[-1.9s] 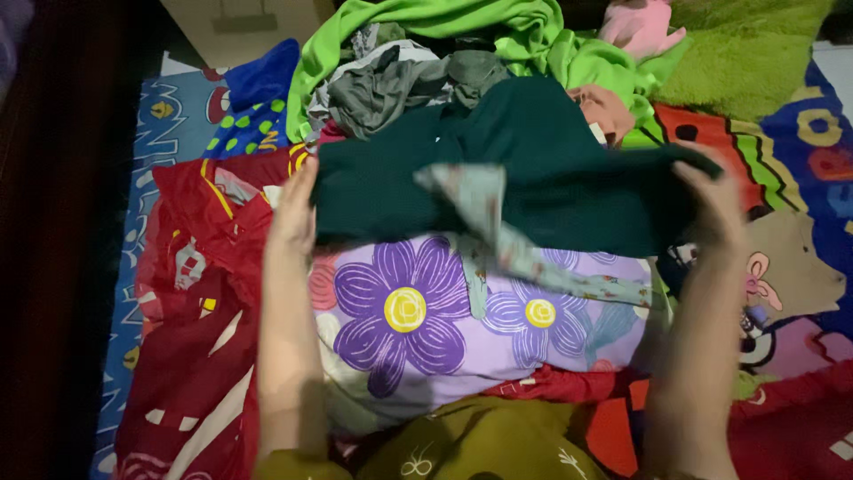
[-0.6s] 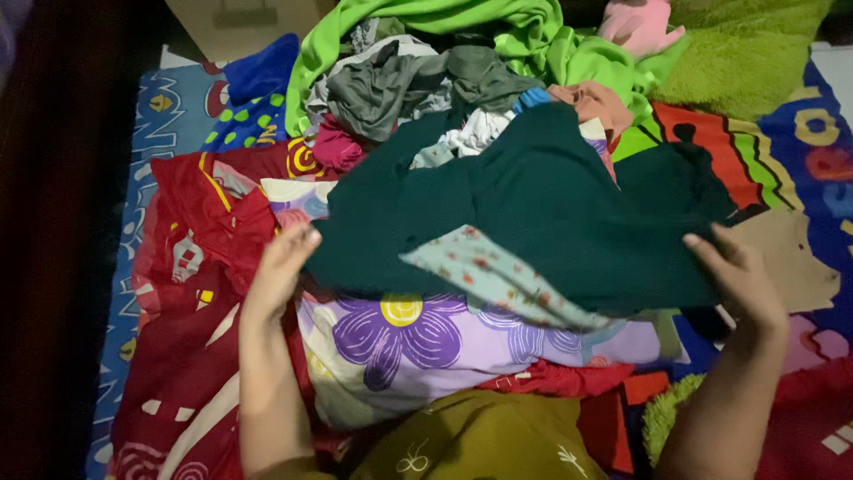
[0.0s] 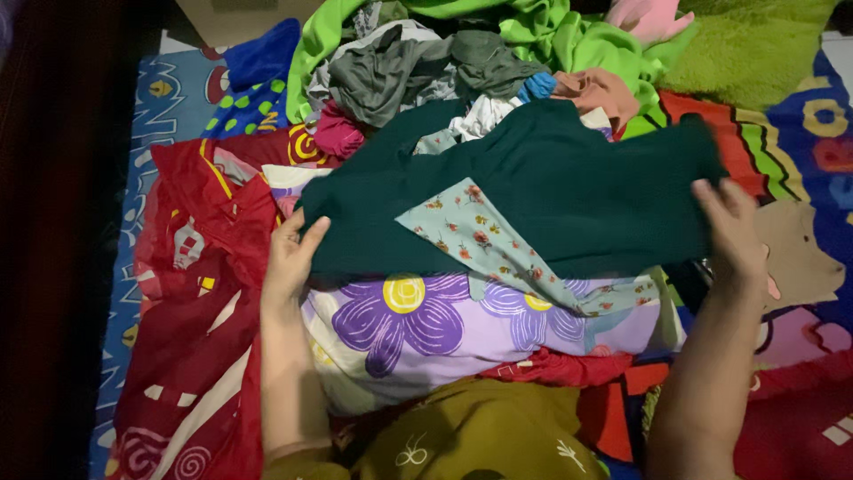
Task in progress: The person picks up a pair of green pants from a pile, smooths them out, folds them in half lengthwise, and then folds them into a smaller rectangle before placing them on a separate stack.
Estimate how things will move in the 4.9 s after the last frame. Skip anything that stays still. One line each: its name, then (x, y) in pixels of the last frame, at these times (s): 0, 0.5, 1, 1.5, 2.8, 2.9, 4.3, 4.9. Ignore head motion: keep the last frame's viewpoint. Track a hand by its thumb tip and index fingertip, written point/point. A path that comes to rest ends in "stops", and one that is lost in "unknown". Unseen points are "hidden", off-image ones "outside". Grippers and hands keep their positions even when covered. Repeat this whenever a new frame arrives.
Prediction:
dark green garment with floral ties: (509, 207) (486, 205) (493, 195) (464, 202) (503, 203) (501, 201) (497, 214) (502, 211)
left hand: (326, 223)/(328, 205) (365, 232)/(345, 186) (363, 256)/(405, 230) (350, 255)/(382, 220) (394, 185)/(401, 182) (391, 187)/(399, 183) (443, 216)/(433, 205) (421, 194)/(426, 189)
right hand: (697, 186)/(698, 200) (517, 188)/(516, 174) (352, 204)/(360, 167) (538, 162)/(549, 145) (585, 267)/(563, 221) (594, 255)/(570, 219) (630, 196)/(614, 180) (484, 193)/(484, 169)

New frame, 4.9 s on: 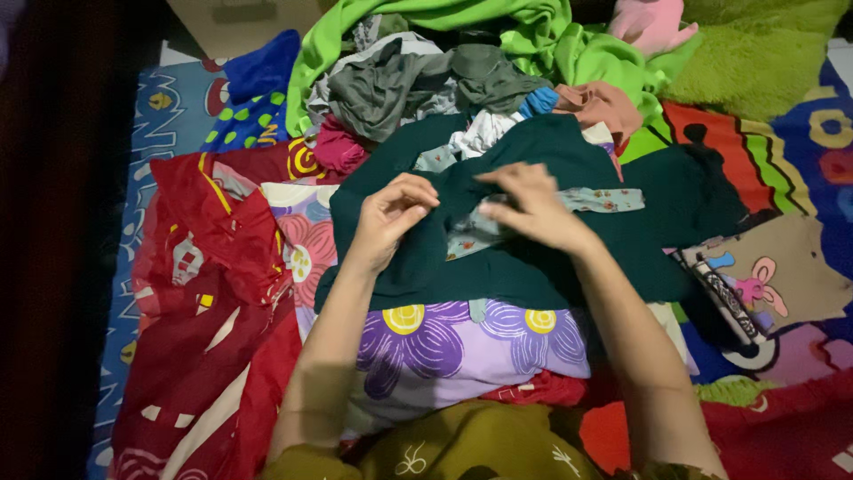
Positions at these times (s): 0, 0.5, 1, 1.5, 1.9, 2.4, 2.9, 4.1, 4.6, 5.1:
dark green garment with floral ties: (507, 227) (507, 225) (499, 228) (493, 224) (495, 224) (484, 234) (492, 235) (504, 253) (500, 249) (476, 240)
left hand: (425, 210)/(430, 204) (398, 202)/(380, 202) (436, 277)/(408, 214) (417, 249)/(371, 204) (386, 242)/(334, 213) (356, 255)/(295, 213) (429, 280)/(420, 234) (472, 340)/(474, 314) (396, 174)/(360, 159) (327, 174)/(323, 166)
right hand: (489, 207)/(488, 183) (441, 213)/(423, 182) (556, 253)/(547, 220) (600, 193)/(618, 177) (615, 198)/(638, 202) (616, 218)/(643, 195) (539, 214)/(548, 205) (648, 275)/(666, 269) (607, 213)/(607, 195) (576, 152)/(574, 143)

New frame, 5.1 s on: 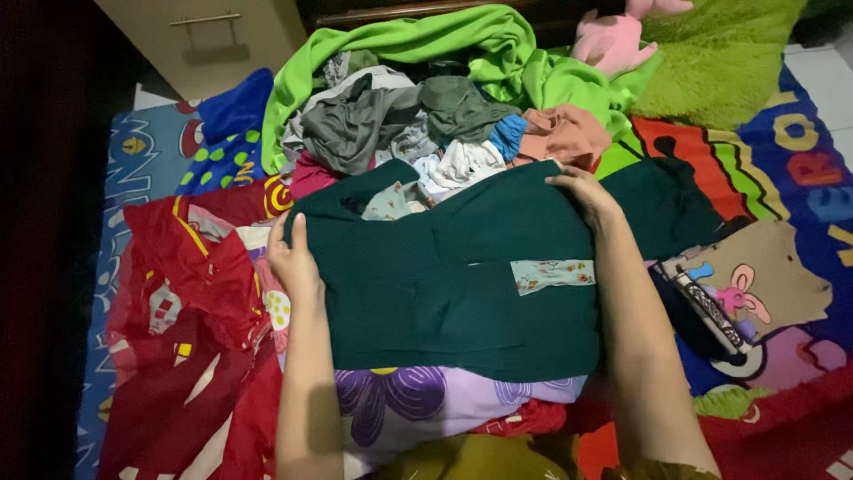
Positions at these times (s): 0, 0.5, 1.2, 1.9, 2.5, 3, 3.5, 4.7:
dark green garment with floral ties: (456, 273) (459, 276) (462, 308) (447, 320) (451, 321) (458, 315) (450, 318) (449, 323)
left hand: (300, 219)/(295, 210) (299, 222)/(292, 211) (331, 298)/(325, 284) (354, 286)/(323, 287) (352, 287)/(322, 286) (314, 268)/(305, 260) (312, 263)/(285, 230) (362, 309)/(406, 251)
right hand: (550, 180)/(548, 170) (608, 159)/(611, 140) (550, 229)/(547, 201) (513, 206)/(522, 206) (494, 186)/(510, 183) (540, 297)/(568, 287) (516, 280)/(518, 262) (398, 287)/(361, 248)

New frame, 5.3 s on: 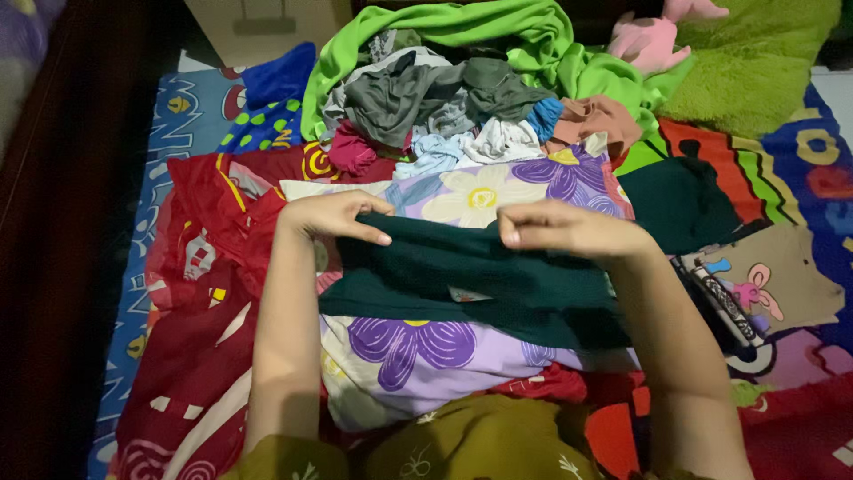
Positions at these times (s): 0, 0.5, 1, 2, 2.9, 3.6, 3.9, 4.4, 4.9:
dark green garment with floral ties: (486, 276) (489, 273) (482, 263) (486, 268) (478, 255) (481, 254) (494, 251) (575, 250) (581, 256)
left hand: (387, 246)/(387, 239) (390, 220)/(384, 213) (373, 227)/(366, 216) (515, 277)/(519, 227) (326, 225)/(323, 221) (315, 215)/(321, 214) (330, 186)/(334, 178) (621, 172)/(622, 154) (571, 205)/(557, 194)
right hand: (509, 243)/(523, 247) (538, 244)/(538, 232) (577, 191)/(588, 189) (627, 224)/(640, 235) (409, 305)/(422, 233) (351, 299)/(342, 281) (415, 264)/(420, 251) (643, 277)/(635, 256) (666, 279)/(672, 275)

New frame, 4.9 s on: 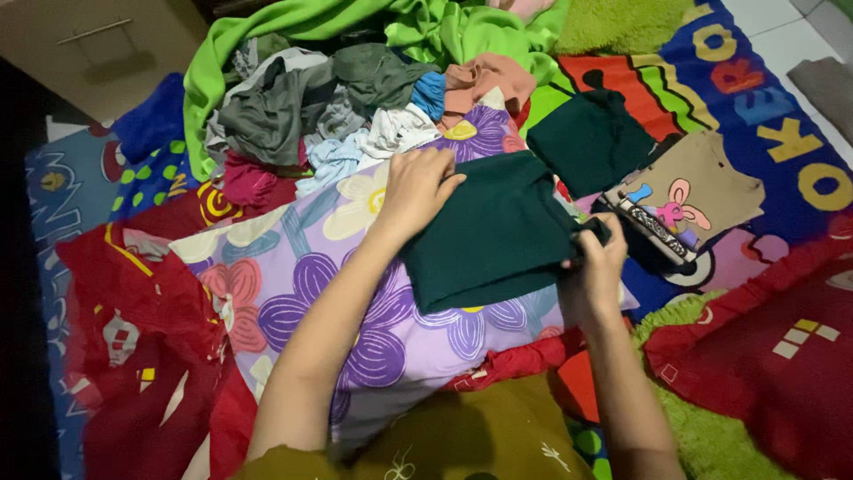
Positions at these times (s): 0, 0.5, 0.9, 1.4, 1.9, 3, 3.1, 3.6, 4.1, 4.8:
dark green garment with floral ties: (490, 229) (494, 234) (484, 230) (484, 230) (477, 230) (703, 185) (670, 195) (687, 182) (671, 191) (675, 184)
left hand: (463, 182)/(446, 174) (487, 243)/(493, 201) (437, 204)/(428, 185) (415, 191)/(404, 196) (435, 220)/(426, 202) (657, 191)/(656, 174) (643, 203)/(629, 184) (703, 210)/(723, 169) (684, 232)/(708, 193) (597, 170)/(592, 155)
right hand: (579, 228)/(586, 222) (480, 217)/(484, 175) (493, 206)/(513, 170) (493, 205)/(513, 170) (520, 214)/(540, 206) (769, 166)/(779, 150) (725, 178)/(730, 163) (696, 155)/(720, 137) (682, 145)/(700, 161) (662, 142)/(685, 129)

